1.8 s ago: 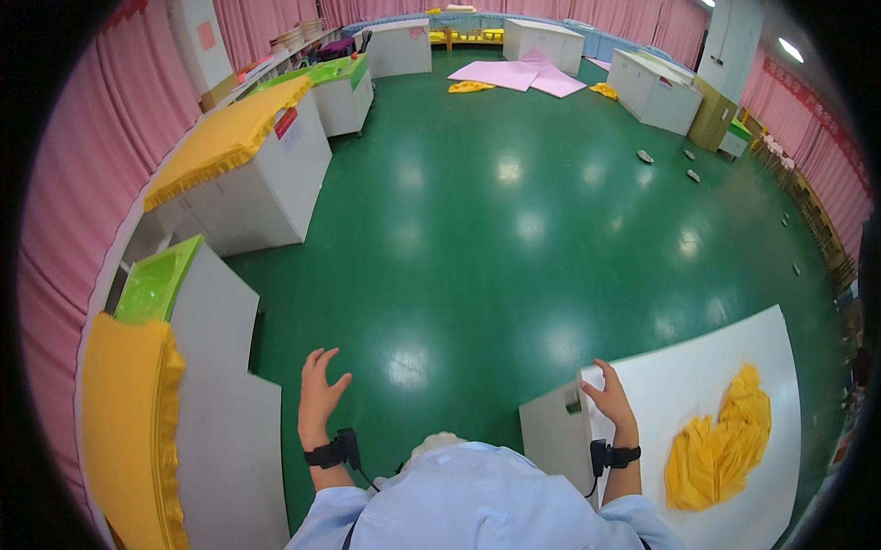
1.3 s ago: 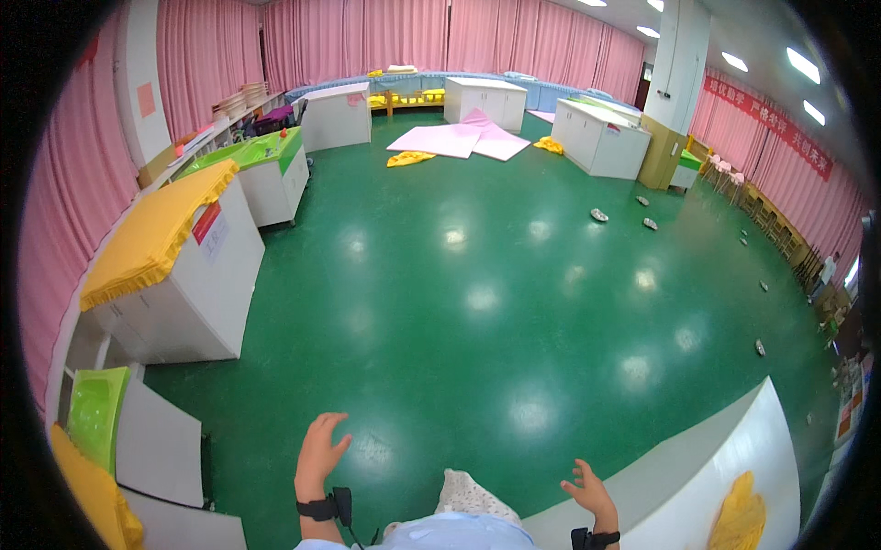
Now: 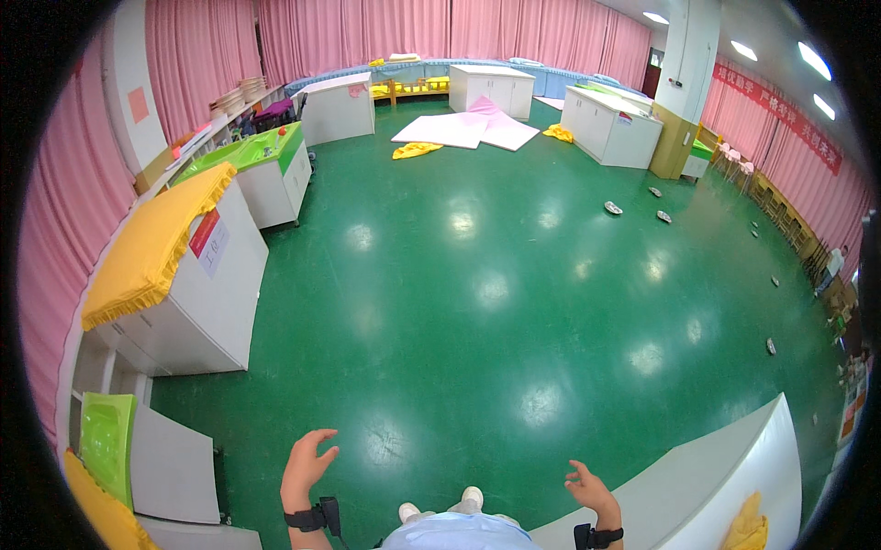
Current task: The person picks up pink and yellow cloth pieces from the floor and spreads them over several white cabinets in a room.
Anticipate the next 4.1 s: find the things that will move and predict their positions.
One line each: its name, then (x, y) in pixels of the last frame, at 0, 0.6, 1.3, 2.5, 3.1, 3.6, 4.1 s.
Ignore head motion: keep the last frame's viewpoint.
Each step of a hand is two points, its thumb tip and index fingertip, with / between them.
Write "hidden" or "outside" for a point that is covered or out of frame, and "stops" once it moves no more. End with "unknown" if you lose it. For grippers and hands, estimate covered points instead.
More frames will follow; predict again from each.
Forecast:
left hand: (336, 452)/(332, 434) (351, 436)/(347, 418) (361, 350)/(368, 332) (378, 175)/(352, 161) (386, 125)/(380, 111) (391, 107)/(384, 93) (397, 97)/(392, 89)
right hand: (566, 485)/(573, 463) (575, 474)/(582, 454) (580, 387)/(584, 374) (523, 154)/(542, 141) (511, 132)/(524, 125) (494, 112)/(502, 107) (487, 101)/(493, 98)

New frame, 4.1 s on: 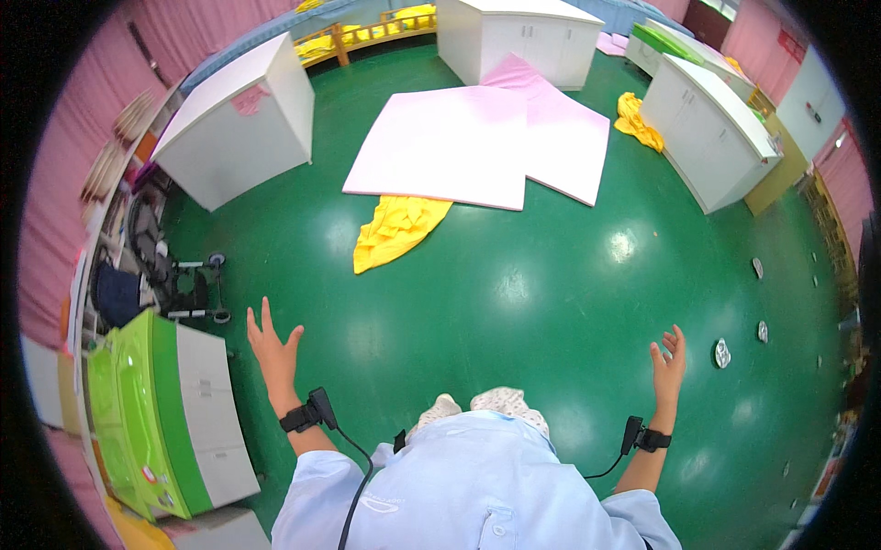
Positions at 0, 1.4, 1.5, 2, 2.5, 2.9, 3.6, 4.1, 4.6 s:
pink foam mat: (443, 142) (443, 142) (443, 142) (443, 142) (443, 142) (443, 142) (454, 144) (454, 132) (459, 99)
left hand: (298, 332)/(264, 299) (384, 103)/(380, 99) (387, 106)/(383, 103) (386, 139)/(382, 136) (400, 200)/(396, 199) (412, 221)/(407, 223) (410, 198)/(413, 203) (406, 175)/(401, 177) (405, 106)/(398, 105)
right hand: (654, 347)/(674, 327) (584, 140)/(587, 138) (587, 139)/(588, 138) (580, 154)/(581, 155) (540, 202)/(542, 203) (523, 217)/(531, 219) (520, 194)/(525, 197) (518, 174)/(521, 171) (530, 137)/(533, 136)

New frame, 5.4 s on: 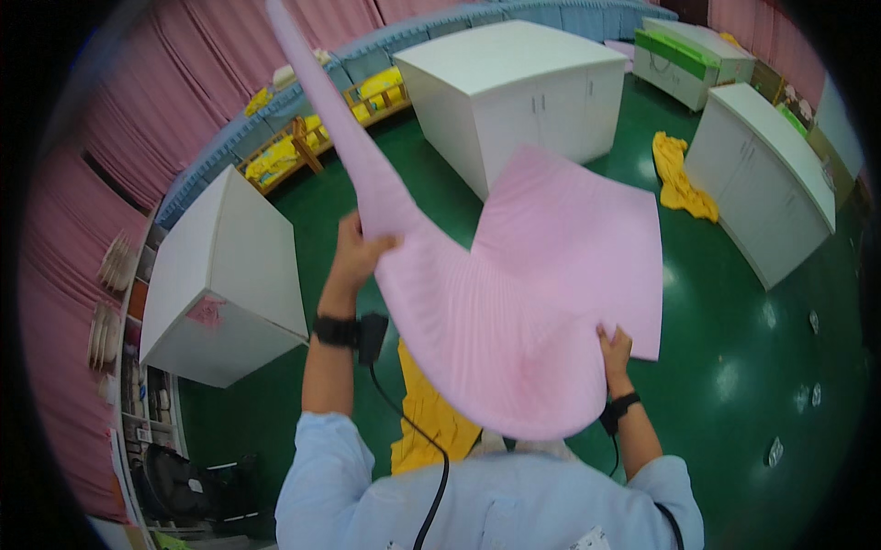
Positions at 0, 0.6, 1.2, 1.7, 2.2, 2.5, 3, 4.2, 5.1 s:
pink foam mat: (461, 316) (540, 256) (561, 157) (515, 77) (486, 83) (479, 72) (500, 63) (484, 50) (489, 54)
left hand: (403, 240)/(398, 217) (491, 112)/(492, 82) (537, 2)/outside outside (421, 91)/(423, 88) (422, 87)/(424, 86) (444, 71)/(444, 78) (412, 76)/(411, 79) (413, 79)/(413, 81)
right hand: (596, 326)/(610, 342) (713, 351)/(710, 351) (745, 245)/(740, 249) (647, 57)/(652, 64) (543, 119)/(549, 123) (526, 88)/(535, 92) (550, 74)/(558, 78) (533, 102)/(547, 107) (528, 145)/(538, 153)

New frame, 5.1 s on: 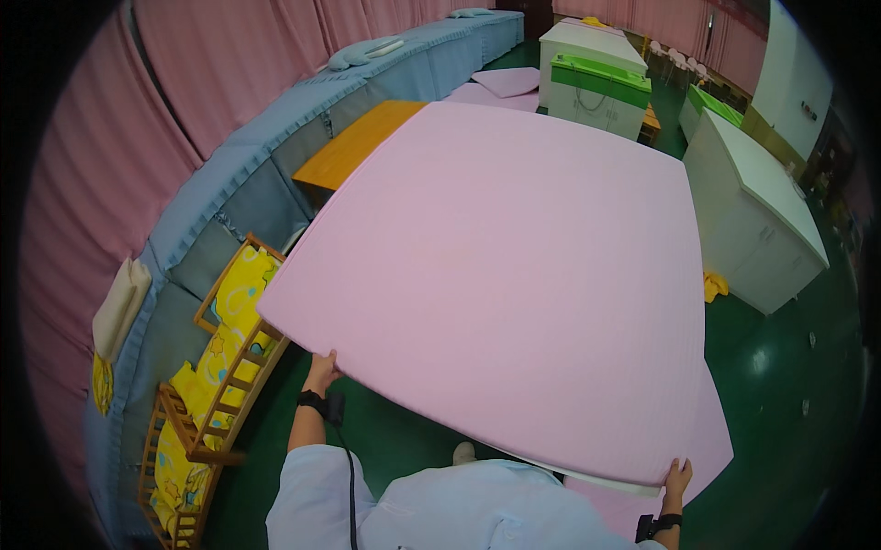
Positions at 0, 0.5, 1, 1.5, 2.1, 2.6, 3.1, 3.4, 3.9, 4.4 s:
pink foam mat: (509, 268) (520, 272) (512, 322) stops
left hand: (335, 356)/(330, 351) (339, 352)/(340, 351) (395, 482)/(386, 470) outside outside outside outside outside unknown
right hand: (675, 462)/(682, 459) (675, 466)/(679, 463) (638, 452)/(635, 434) (571, 486)/(555, 483) (486, 521)/(474, 525) (449, 514)/(442, 520) (434, 491)/(429, 492) (452, 508)/(447, 510) outside outside

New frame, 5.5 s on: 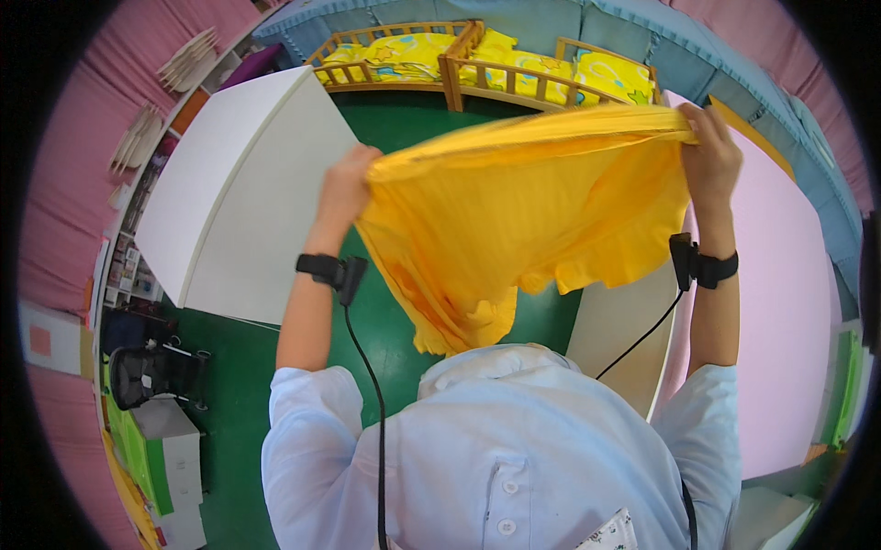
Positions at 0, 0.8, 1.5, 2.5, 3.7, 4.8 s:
yellow ruffled cloth cover: (509, 206) (413, 220) (334, 225) (577, 270) (711, 103) (708, 250)
left hand: (357, 175)/(360, 157) (347, 124)/(363, 119) (238, 207)/(242, 190) (535, 121)/(547, 117) outside (696, 141)/(702, 124)
right hand: (697, 132)/(697, 111) (577, 291)/(582, 251) unknown

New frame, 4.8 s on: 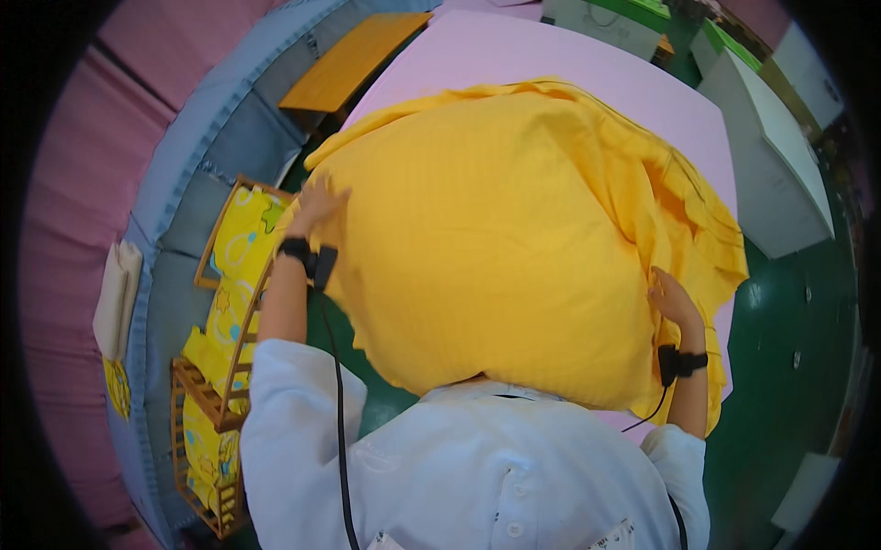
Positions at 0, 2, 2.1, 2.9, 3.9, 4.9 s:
yellow ruffled cloth cover: (516, 241) (403, 201) (404, 203) (416, 204) (419, 205) (395, 205)
left hand: (353, 189)/(329, 168) (308, 244)/(320, 256) (308, 249)/(321, 260) (305, 221)/(319, 223) (311, 268)/(318, 246) (276, 206)/(283, 205)
right hand: (652, 292)/(658, 271) (389, 291)/(394, 271) (392, 293)/(398, 275) (407, 258)/(417, 260) (416, 255)/(423, 257) (353, 251)/(363, 230)

